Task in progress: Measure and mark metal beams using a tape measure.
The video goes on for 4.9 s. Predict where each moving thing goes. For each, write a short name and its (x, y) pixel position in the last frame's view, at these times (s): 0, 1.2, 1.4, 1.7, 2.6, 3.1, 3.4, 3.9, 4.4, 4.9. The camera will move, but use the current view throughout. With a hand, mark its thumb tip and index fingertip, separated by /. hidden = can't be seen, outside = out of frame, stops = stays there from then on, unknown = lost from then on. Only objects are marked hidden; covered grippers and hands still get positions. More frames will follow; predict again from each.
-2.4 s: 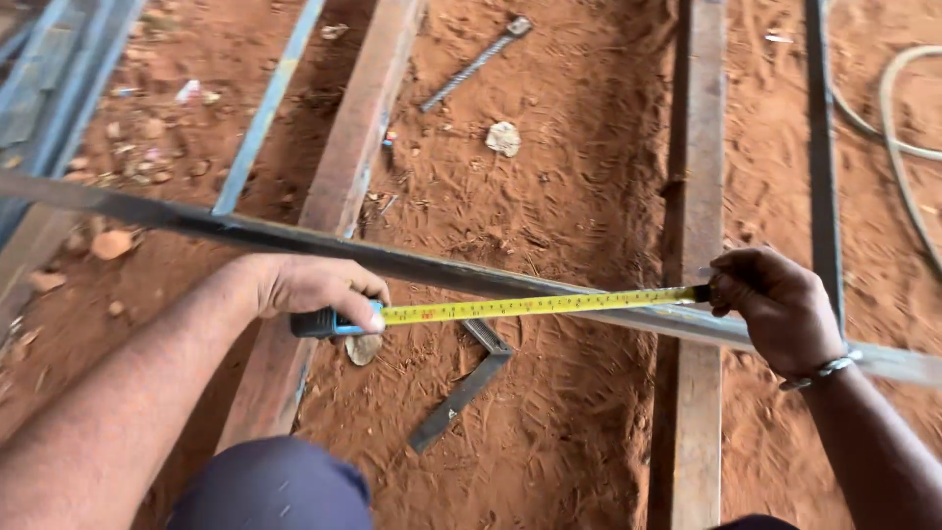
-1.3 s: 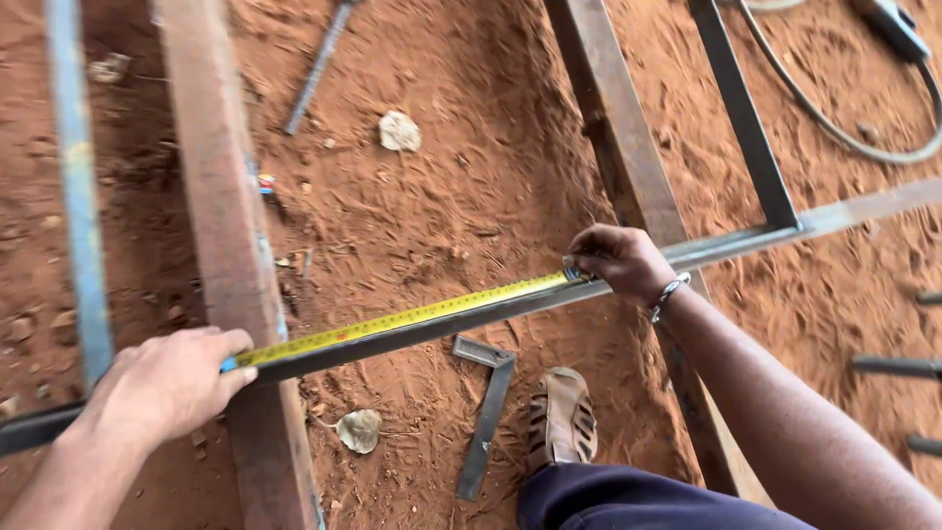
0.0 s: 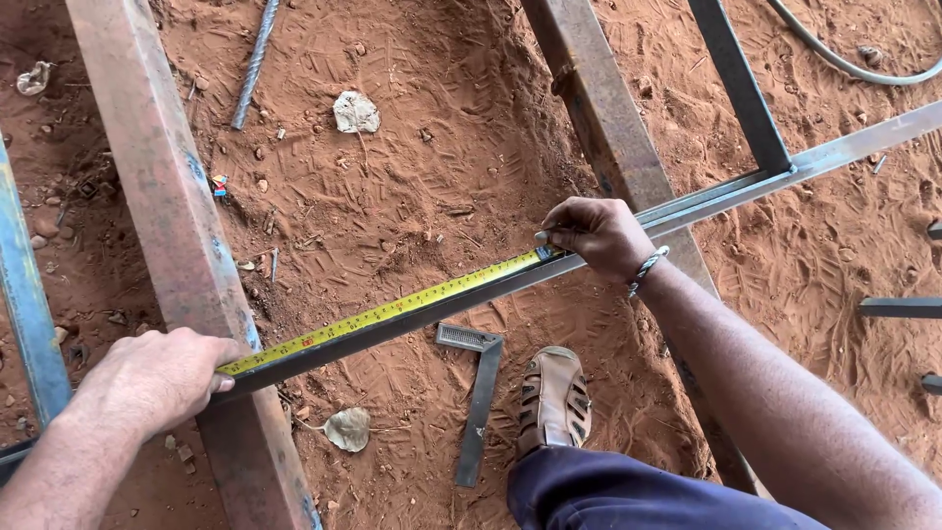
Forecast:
small white marking chalk: (542, 236) (549, 230) (547, 228) (554, 232) (391, 324) stops
right hand: (550, 238)/(545, 226) (555, 233)/(553, 223) (558, 232)/(554, 221) (563, 236)/(561, 223) (400, 329)/(396, 319) (398, 327)/(394, 316) (394, 322)/(395, 316) (397, 329)/(396, 320) (391, 325)/(392, 318) (391, 323)/(391, 316)

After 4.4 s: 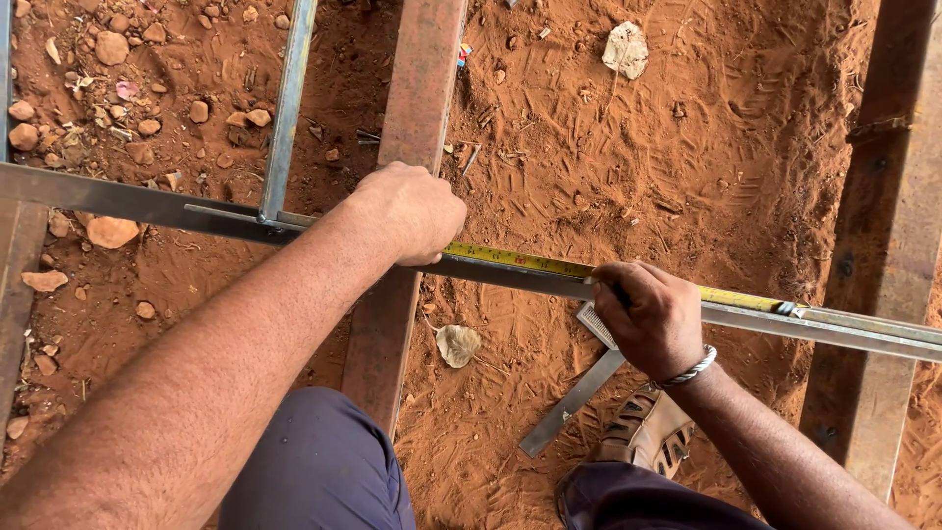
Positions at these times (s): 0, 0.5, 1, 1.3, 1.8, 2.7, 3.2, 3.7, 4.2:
blue and black tape measure with yellow blade: (567, 268) (566, 268) (567, 270) (582, 272) (563, 278) (410, 239) stops
small white marking chalk: (590, 280) (590, 278) (593, 286) (687, 307) (792, 278) (588, 247) (580, 250) stops
left hand: (428, 260)/(425, 240) (428, 259)/(425, 237) (428, 258)/(424, 237) (425, 250)/(425, 237) (386, 278)/(390, 260) (260, 226)/(265, 209) (282, 227)/(272, 210) (278, 237)/(261, 221) (264, 225)/(253, 224)
right hand: (596, 282)/(600, 275) (596, 280)/(599, 273) (595, 288)/(599, 282) (655, 275)/(654, 272) (801, 285)/(805, 269) (591, 256)/(587, 244) stops

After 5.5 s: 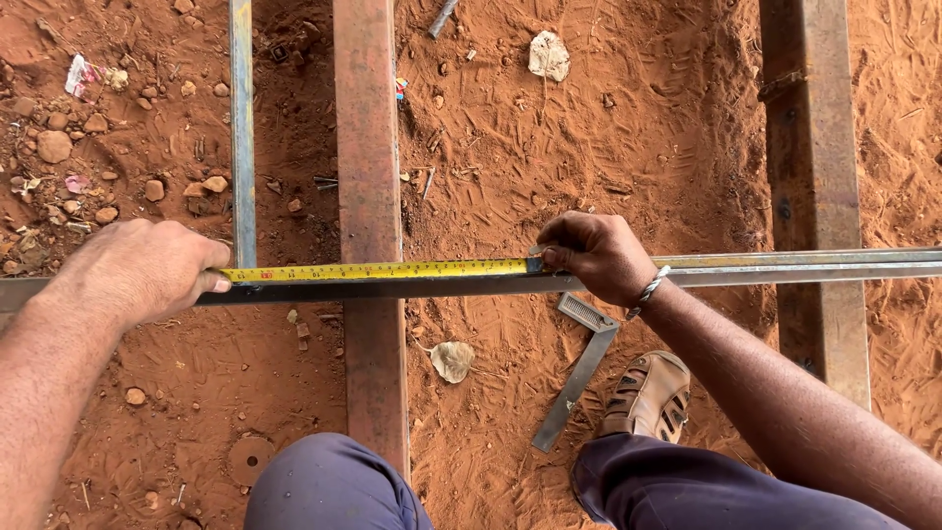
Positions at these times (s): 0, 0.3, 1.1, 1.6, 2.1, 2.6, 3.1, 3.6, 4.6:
blue and black tape measure with yellow blade: (375, 269) (375, 270) (349, 277) (341, 282) (339, 279) (350, 279) (352, 279) (375, 276) (340, 283)
small white marking chalk: (536, 250) (541, 247) (473, 287) (462, 282) (464, 285) (465, 291) (461, 280) (505, 252) hidden
left hand: (224, 288)/(213, 282) (226, 283)/(216, 287) (227, 303)/(224, 288) (225, 307)/(221, 294) (221, 305)/(218, 294) (223, 306)/(219, 294) (224, 304)/(219, 293) (226, 303)/(221, 292) (192, 328)/(180, 325)
right hand: (542, 257)/(541, 243) (547, 253)/(544, 241) (475, 287)/(473, 275) (468, 283)/(470, 278) (469, 283)/(472, 280) (469, 291)/(474, 286) (465, 282)/(468, 275) (513, 255)/(513, 249) (535, 239)/(530, 228)

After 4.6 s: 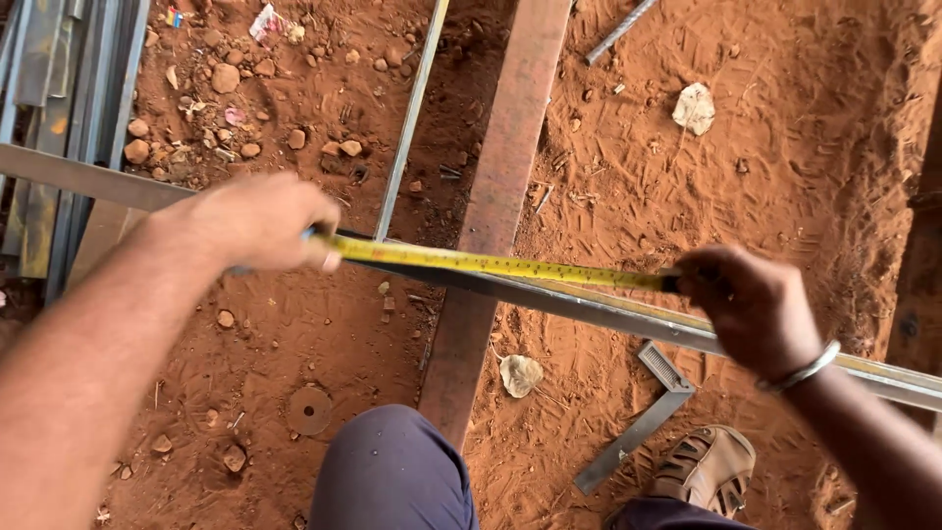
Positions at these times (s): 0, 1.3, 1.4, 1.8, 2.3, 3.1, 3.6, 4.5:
blue and black tape measure with yellow blade: (478, 264) (575, 327) (570, 324) (577, 313) (576, 298) (564, 286) (572, 282) (560, 292)
left hand: (332, 266)/(317, 260) (570, 320)/(583, 349) (560, 315)/(572, 341) (572, 310)/(585, 330) (612, 318)/(616, 329) (440, 248)/(438, 251) (376, 218)/(372, 214) (372, 232)/(380, 217)
right hand: (683, 275)/(681, 262) (671, 374)/(668, 381) (672, 378)/(655, 374) (677, 359)/(679, 362) (682, 337)/(712, 348) (685, 329)/(714, 338) (689, 314)/(713, 323) (676, 330)/(703, 332)

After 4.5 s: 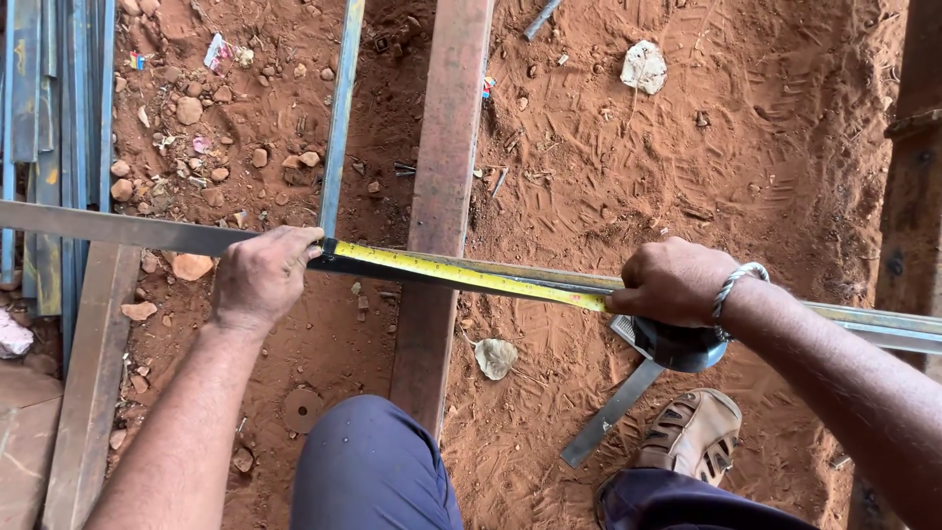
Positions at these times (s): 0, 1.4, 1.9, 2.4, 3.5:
blue and black tape measure with yellow blade: (493, 281) (740, 284) (777, 317) (765, 303) (791, 302)
left hand: (313, 245)/(319, 231) (705, 345)/(676, 322) (536, 326)/(565, 274) (552, 310)/(569, 258) (567, 289)/(573, 248)
right hand: (606, 306)/(638, 304) (768, 286)/(753, 288) outside outside outside

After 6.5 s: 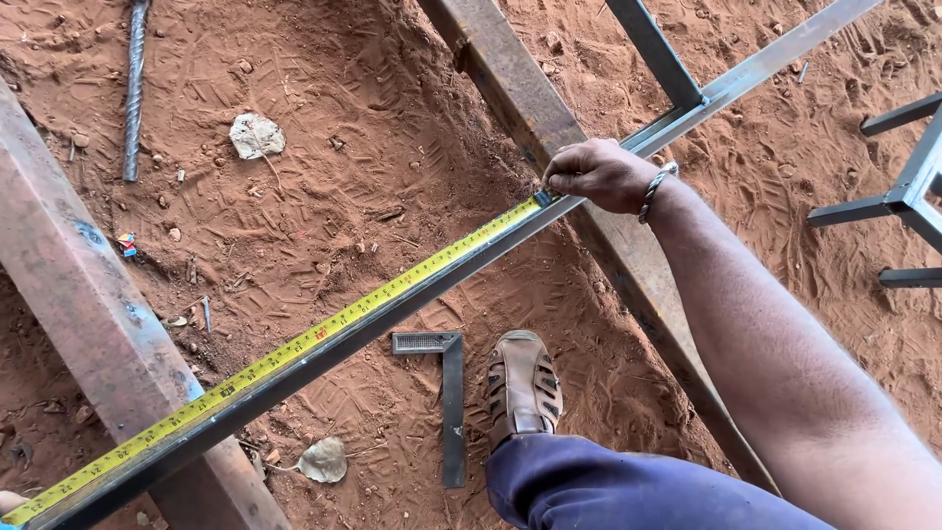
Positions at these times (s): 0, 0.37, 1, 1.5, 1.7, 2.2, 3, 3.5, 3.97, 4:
blue and black tape measure with yellow blade: (280, 358) (275, 361) (293, 364) (268, 378) (268, 376) (272, 376) (309, 352) (302, 357) (141, 453) (131, 457)
right hand: (552, 184)/(549, 184) (552, 185)/(550, 186) (555, 187)/(552, 185) (517, 203)/(512, 203) (487, 226)/(484, 224) (492, 230)/(490, 229) (502, 227)/(498, 223) (502, 225)/(502, 221) (293, 343)/(291, 338) (278, 355)/(276, 348)

